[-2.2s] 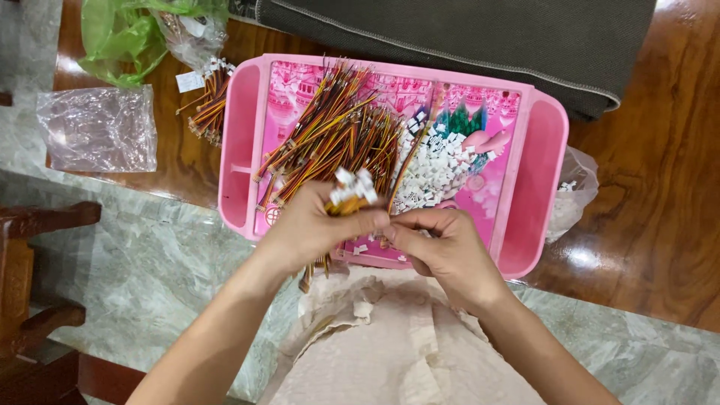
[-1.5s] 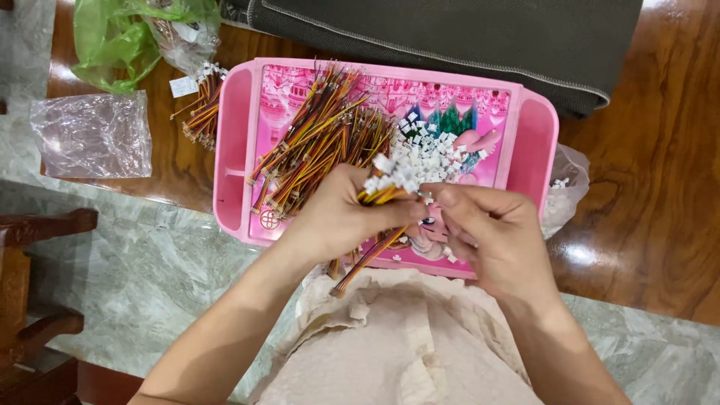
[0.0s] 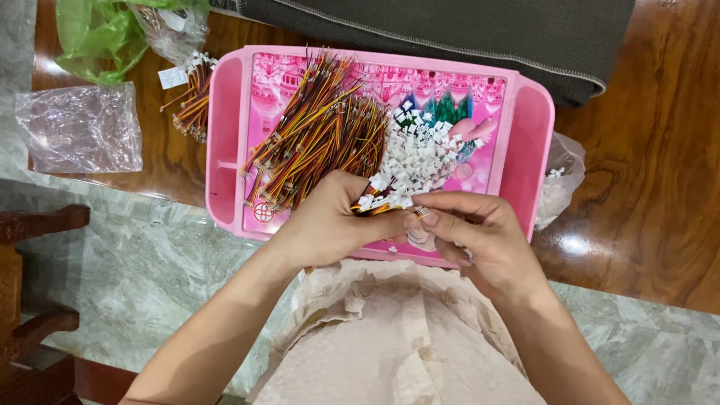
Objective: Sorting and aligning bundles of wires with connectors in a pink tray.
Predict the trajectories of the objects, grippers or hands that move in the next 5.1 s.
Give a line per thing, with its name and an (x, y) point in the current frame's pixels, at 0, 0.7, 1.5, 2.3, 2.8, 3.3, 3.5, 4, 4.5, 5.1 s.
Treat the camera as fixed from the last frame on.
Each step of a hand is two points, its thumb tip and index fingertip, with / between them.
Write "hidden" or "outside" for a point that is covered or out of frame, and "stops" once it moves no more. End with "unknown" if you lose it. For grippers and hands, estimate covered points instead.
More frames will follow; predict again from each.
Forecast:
bundle of wires with white connectors: (376, 200) (378, 193) (390, 191) (381, 185) (388, 192) (390, 193) (375, 191) (334, 158) (296, 214) (318, 207)
handful of small white connectors: (465, 252) (469, 249) (478, 246) (450, 210) (453, 211) (448, 212) (447, 206) hidden hidden hidden
left hand: (411, 220)/(406, 230) (406, 227)/(395, 239) (404, 224)/(385, 233) (401, 202)/(392, 213) (400, 202)/(402, 204) (398, 208)/(404, 195) (388, 209)/(395, 203) (365, 158)/(368, 158) (303, 230)/(289, 221) (342, 219)/(336, 238)
right hand: (424, 218)/(414, 198) (430, 221)/(419, 205) (430, 223)/(420, 211) (416, 206)/(414, 194) (417, 206)/(416, 193) (415, 206)/(411, 193) (410, 201)/(407, 185) (396, 223)/(397, 236) (385, 221)/(388, 242) (350, 220)/(349, 239)

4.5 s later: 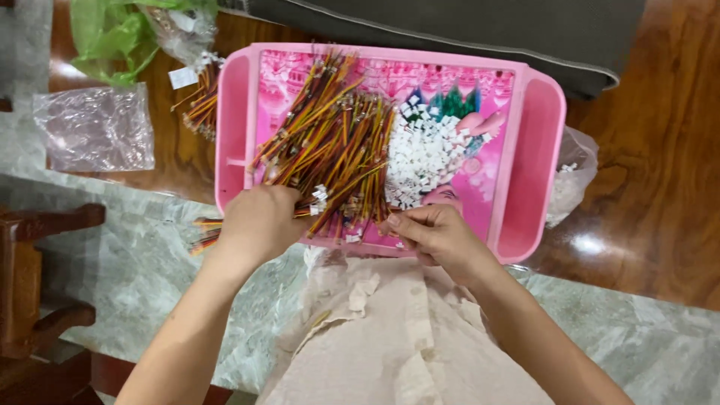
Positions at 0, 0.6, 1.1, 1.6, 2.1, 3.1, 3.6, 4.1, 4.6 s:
bundle of wires with white connectors: (302, 209) (321, 201) (320, 164) (373, 185) (366, 174) (372, 194) (372, 193) (381, 186) (384, 189)
red, yellow and black wire strip: hidden (372, 187) (371, 169) (385, 245) (358, 240) (358, 249) (360, 248) (345, 245) (338, 242)
handful of small white connectors: hidden hidden hidden hidden (466, 222) (457, 231) (465, 240) (482, 230) (485, 225)
left hand: (308, 225)/(295, 215) (346, 212)/(340, 231) (373, 180)/(366, 180) (411, 212)/(402, 218) (414, 190)/(400, 208) (422, 223)/(412, 232) (417, 227)/(403, 238) (410, 228)/(396, 235) (404, 232)/(392, 236)
right hand: (390, 215)/(393, 236) (354, 213)/(353, 233) (376, 221)/(374, 229) (442, 173)/(427, 172) (458, 197)/(427, 174) (433, 192)/(418, 179) (429, 214)/(414, 191) (433, 219)/(420, 199) (430, 217)/(421, 197)

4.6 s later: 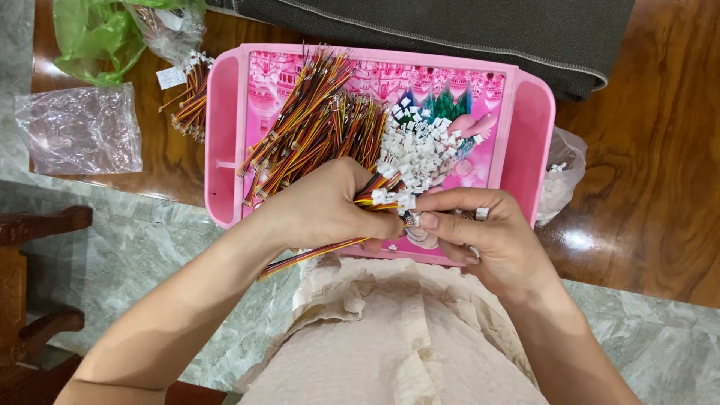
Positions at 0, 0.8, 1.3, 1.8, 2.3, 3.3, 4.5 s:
bundle of wires with white connectors: (377, 194) (374, 189) (276, 149) (288, 180) (318, 185) (256, 168) (337, 161)
red, yellow and black wire strip: (332, 247) (298, 258) hidden hidden hidden hidden hidden
handful of small white connectors: (478, 230) (456, 212) (463, 212) hidden hidden hidden (422, 227)
left hand: (398, 237)/(386, 241) (392, 212)/(376, 224) (304, 158)/(310, 181) (318, 199)/(308, 199) (359, 196)/(336, 197) (295, 186)/(296, 182) (356, 171)/(359, 186)
right hand: (423, 222)/(415, 201) (415, 209)/(415, 195) (456, 154)/(431, 162) (370, 221)/(356, 224) (336, 219)/(329, 229) (367, 203)/(367, 206) (400, 201)/(384, 211)

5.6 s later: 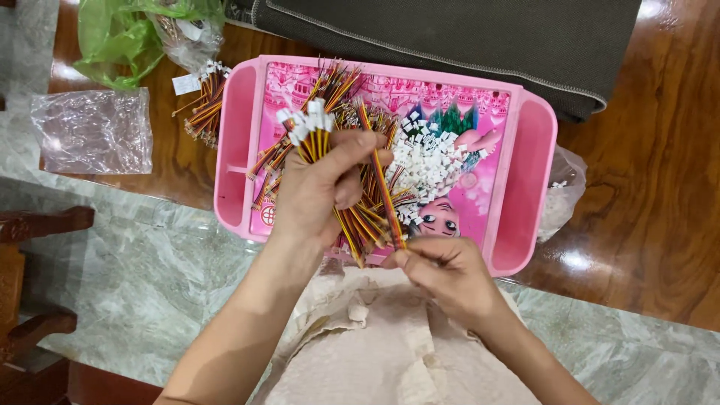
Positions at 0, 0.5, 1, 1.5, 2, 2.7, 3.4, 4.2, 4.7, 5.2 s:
bundle of wires with white connectors: (314, 144) (386, 194) (379, 188) (376, 191) (386, 199) (387, 196) (391, 195) (393, 203) (391, 193) (393, 191)
red, yellow and black wire strip: (380, 178) (392, 252) (375, 246) (362, 245) (355, 250) (346, 248) (346, 246) (334, 258) hidden hidden
handful of small white connectors: hidden hidden (468, 229) (468, 223) (472, 225) (479, 240) (477, 224) (470, 221) (460, 220) (455, 219)
left hand: (370, 139)/(375, 138) (438, 217)/(441, 210) (429, 199)/(426, 216) (420, 222)/(413, 218) (416, 235)/(386, 232) (413, 236)/(403, 234) (410, 233)/(388, 233) (409, 222)/(395, 234) (409, 219)/(397, 235) (404, 210)/(396, 222)
right hand: (391, 257)/(402, 285) (452, 196)/(444, 211) (464, 179)/(435, 204) (432, 232)/(429, 199) (431, 229)/(420, 210) (441, 230)/(432, 214) (432, 228)/(428, 213) (433, 218)/(432, 205) (422, 216)/(421, 205) (420, 215)/(419, 205)

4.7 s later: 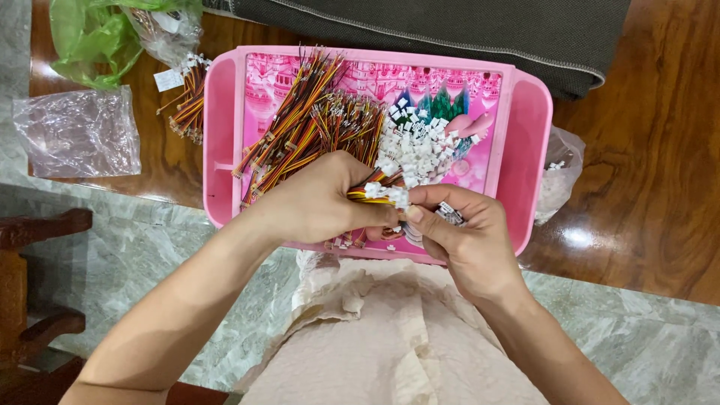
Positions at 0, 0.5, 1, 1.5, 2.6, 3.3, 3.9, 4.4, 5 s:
bundle of wires with white connectors: (374, 190) (377, 187) (279, 143) (357, 194) (354, 175) (257, 124) (314, 243) (313, 240) (314, 227)
red, yellow and black wire strip: hidden hidden hidden (384, 213) (394, 112) (353, 197) (310, 312) (308, 296) (307, 277)
handful of small white connectors: (449, 214) (444, 212) (471, 216) hidden hidden hidden hidden (392, 305) (411, 260)
left hand: (393, 217)/(382, 234) (389, 206)/(381, 219) (322, 148)/(338, 169) (355, 205)/(357, 176) (394, 207)/(386, 198) (329, 133)/(313, 135) (354, 281)/(335, 284) (356, 266)/(346, 267) (350, 271)/(343, 266)
right hand: (409, 211)/(408, 199) (408, 209)/(407, 199) (463, 166)/(440, 169) (390, 202)/(393, 190) (404, 213)/(389, 212) (374, 271)/(367, 275) (367, 244)/(361, 238) (399, 275)/(358, 228) (397, 237)/(387, 209)

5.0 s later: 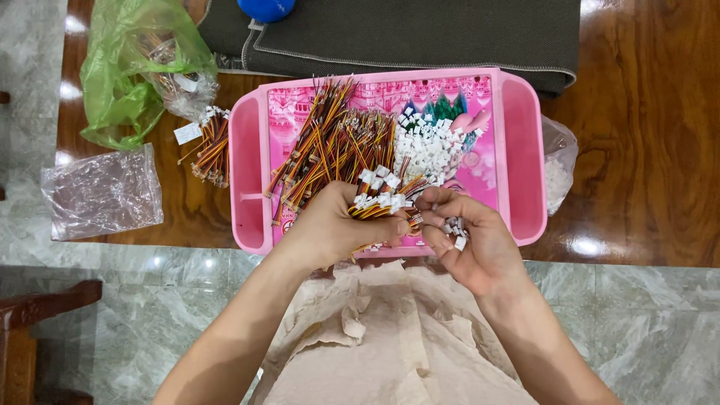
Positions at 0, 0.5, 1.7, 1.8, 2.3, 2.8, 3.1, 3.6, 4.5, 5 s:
bundle of wires with white connectors: (372, 200) (379, 180) (380, 170) (381, 168) (357, 173) (364, 181) (368, 191) (375, 188) (382, 186) (388, 187)
red, yellow and black wire strip: (371, 246) (373, 227) (380, 216) (381, 211) (389, 201) (395, 194) (404, 189) (366, 227) stops
handful of small white connectors: (454, 231) (452, 224) (447, 224) (450, 204) hidden hidden hidden (452, 229) (469, 238) (472, 240)
left hand: (409, 235)/(403, 231) (415, 211)/(412, 207) (421, 193)/(419, 191) (418, 189)/(417, 185) (390, 194)/(390, 187) (394, 204)/(394, 201) (395, 216)/(391, 217) (406, 219)/(401, 213) (405, 223)/(400, 223) (403, 226)/(398, 229)
right hand: (439, 212)/(424, 190) (430, 197)/(419, 173) (430, 181)/(421, 181) (438, 172)/(424, 168) (431, 215)/(429, 219) (406, 248)/(411, 244) (409, 242)/(408, 229) (432, 192)/(419, 187) (429, 214)/(420, 200) (430, 217)/(425, 202)

